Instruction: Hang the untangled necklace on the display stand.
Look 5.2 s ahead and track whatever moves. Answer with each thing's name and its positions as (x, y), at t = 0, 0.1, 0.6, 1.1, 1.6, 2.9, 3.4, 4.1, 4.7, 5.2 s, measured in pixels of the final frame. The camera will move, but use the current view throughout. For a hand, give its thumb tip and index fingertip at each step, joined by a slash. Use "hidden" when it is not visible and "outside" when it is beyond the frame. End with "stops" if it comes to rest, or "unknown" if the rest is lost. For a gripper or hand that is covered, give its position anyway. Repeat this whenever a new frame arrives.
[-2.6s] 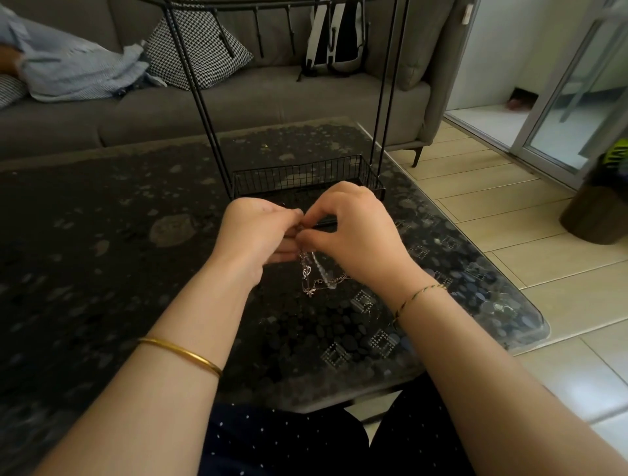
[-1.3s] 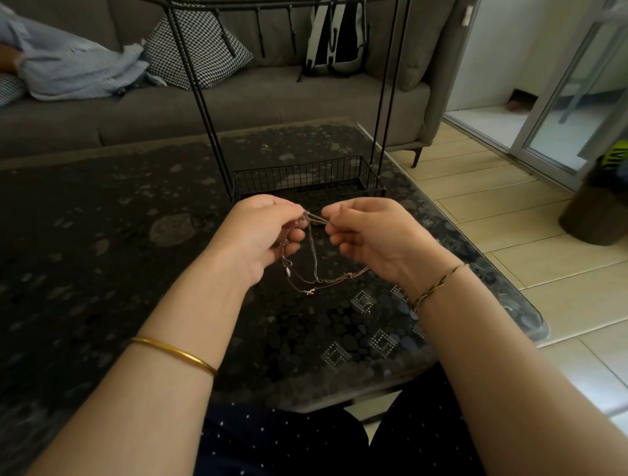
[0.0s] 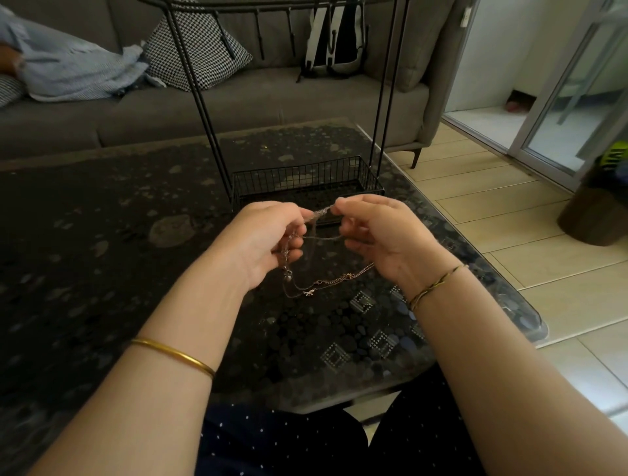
tangled metal chain necklace: (312, 245) (316, 248) (311, 249) (312, 250) (309, 247) (303, 246) (308, 256) (312, 263) (323, 246) (335, 236)
left hand: (300, 225)/(317, 215) (307, 230)/(324, 223) (301, 210)/(308, 214) (295, 197)/(302, 205) (287, 196)/(295, 198) (291, 201)/(303, 202) (323, 212)/(328, 202) (308, 196)/(315, 202) (291, 203)/(297, 202) (288, 193)/(295, 194)
right hand: (334, 203)/(332, 209) (338, 199)/(336, 204) (323, 219)/(322, 224) (320, 214)/(319, 221) (308, 215)/(310, 217) (330, 202)/(328, 206) (343, 200)/(344, 198) (342, 199)/(340, 199) (337, 205)/(334, 209) (350, 197)/(350, 198)

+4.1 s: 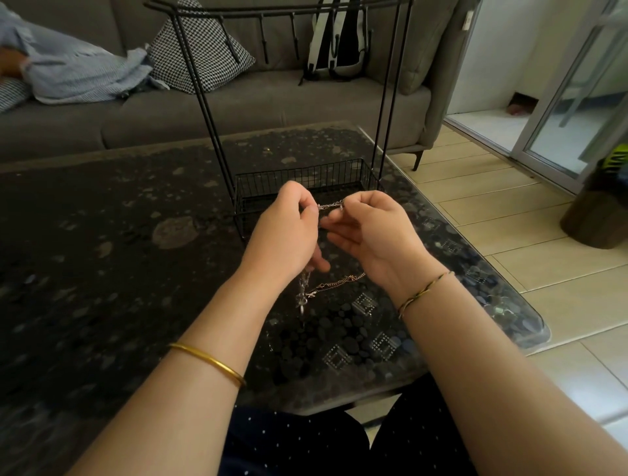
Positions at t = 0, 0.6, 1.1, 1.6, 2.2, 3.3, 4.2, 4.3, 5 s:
tangled metal chain necklace: (314, 265) (326, 248) (337, 238) (322, 250) (330, 254) (318, 249) (316, 250) (321, 250) (333, 259)
left hand: (311, 198)/(318, 205) (294, 205)/(300, 204) (291, 195)/(298, 197) (273, 190)/(282, 189) (330, 226)/(331, 214) (309, 203)/(311, 183) (301, 197)/(309, 197) (314, 205)/(319, 209) (337, 216)/(338, 215)
right hand: (344, 201)/(343, 201) (339, 207)/(337, 211) (353, 199)/(353, 200) (326, 211)/(321, 220) (358, 178)/(344, 189) (330, 200)/(327, 204) (333, 194)/(323, 205) (341, 191)/(327, 206) (344, 178)/(338, 209)

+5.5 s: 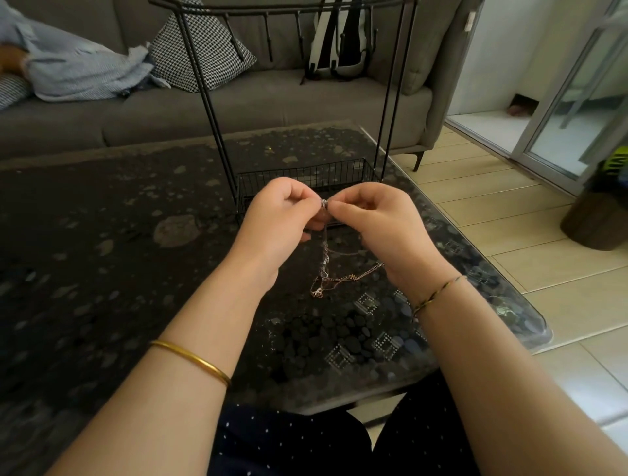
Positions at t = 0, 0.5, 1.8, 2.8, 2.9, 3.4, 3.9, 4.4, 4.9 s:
tangled metal chain necklace: (326, 253) (324, 253) (326, 253) (330, 255) (331, 255) (326, 267) (325, 267) (323, 248) (332, 242)
left hand: (315, 198)/(322, 198) (317, 199)/(318, 188) (313, 191)/(322, 176) (312, 200)/(324, 198) (316, 201)/(324, 205) (315, 214)/(312, 219) (316, 225)/(304, 227) (298, 210)/(290, 216) (271, 195)/(283, 195)
right hand: (331, 201)/(328, 205) (332, 207)/(331, 206) (333, 216)/(343, 225) (330, 207)/(326, 211) (330, 206)/(327, 211) (325, 215)/(316, 220) (319, 221)/(308, 223) (346, 196)/(337, 202) (346, 206)/(343, 208)

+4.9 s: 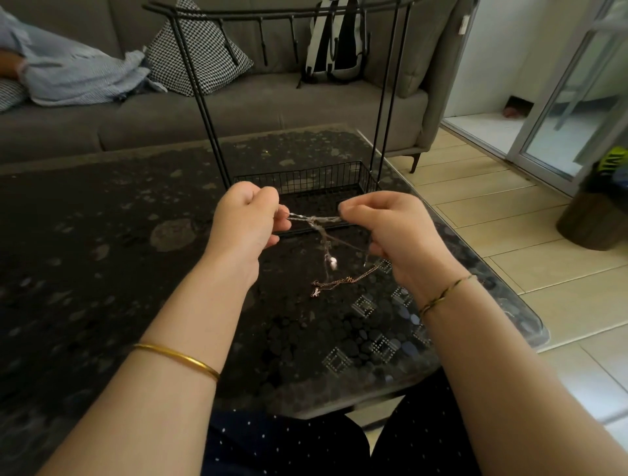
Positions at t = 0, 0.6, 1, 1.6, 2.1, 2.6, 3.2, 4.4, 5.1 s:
tangled metal chain necklace: (328, 245) (318, 249) (329, 250) (332, 256) (317, 260) (327, 261) (329, 267) (322, 262) (318, 258)
left hand: (266, 198)/(278, 199) (286, 203)/(299, 187) (300, 238)/(321, 207) (329, 214)/(334, 218) (306, 208)/(310, 213) (314, 214)/(319, 221) (317, 236)/(323, 230) (309, 230)/(311, 226) (312, 222)/(316, 220)
right hand: (342, 210)/(338, 211) (332, 203)/(331, 207) (341, 191)/(339, 201) (338, 186)/(340, 216) (321, 221)/(326, 230) (330, 203)/(329, 211) (343, 210)/(348, 198) (355, 214)/(336, 214) (315, 221)/(316, 226)

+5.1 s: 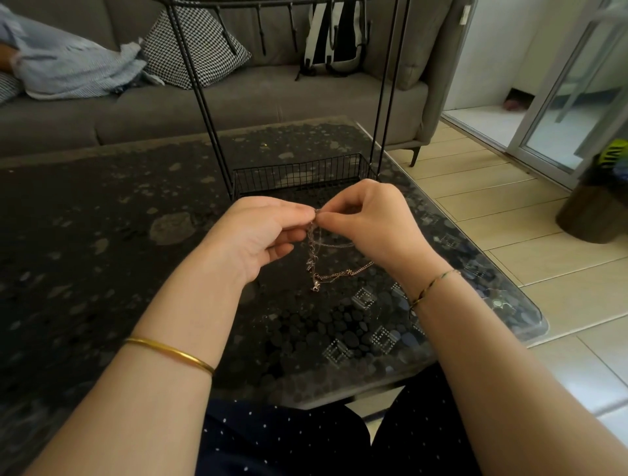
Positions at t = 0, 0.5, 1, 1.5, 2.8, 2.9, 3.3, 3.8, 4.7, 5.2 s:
tangled metal chain necklace: (318, 250) (322, 254) (320, 268) (316, 264) (325, 260) (322, 258) (322, 267) (326, 254) (320, 248) (312, 246)
left hand: (312, 214)/(316, 212) (315, 216)/(319, 216) (320, 232)/(324, 235) (314, 217)/(322, 220) (319, 214)/(324, 224) (318, 214)/(323, 224) (319, 223)/(323, 231) (306, 208)/(314, 210) (306, 212)/(310, 203) (292, 215)/(304, 210)
right hand: (315, 212)/(316, 218) (321, 212)/(322, 214) (338, 201)/(338, 204) (317, 223)/(312, 228) (323, 212)/(319, 214) (323, 216)/(318, 218) (324, 214)/(319, 217) (330, 210)/(328, 220) (346, 188)/(338, 196) (319, 214)/(317, 215)

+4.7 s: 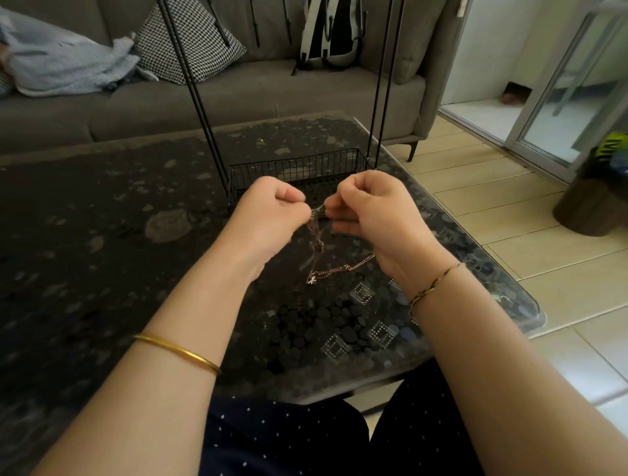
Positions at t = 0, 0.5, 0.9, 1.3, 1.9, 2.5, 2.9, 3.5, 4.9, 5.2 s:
tangled metal chain necklace: (317, 243) (309, 241) (307, 238) (326, 241) (311, 238) (312, 246) (317, 240) (319, 235) (327, 227) (321, 241)
left hand: (302, 207)/(307, 198) (288, 210)/(300, 205) (290, 201)/(297, 196) (313, 223)/(319, 225) (288, 204)/(300, 201) (305, 204)/(302, 195) (303, 206)/(303, 200) (285, 214)/(295, 201) (290, 191)/(303, 190) (283, 195)/(295, 195)
right hand: (343, 182)/(335, 190) (315, 209)/(313, 210) (311, 218)/(312, 220) (327, 199)/(327, 203) (317, 202)/(318, 206) (305, 209)/(308, 200) (313, 198)/(317, 199) (326, 209)/(312, 202) (339, 219)/(324, 199) (317, 226)/(316, 222)

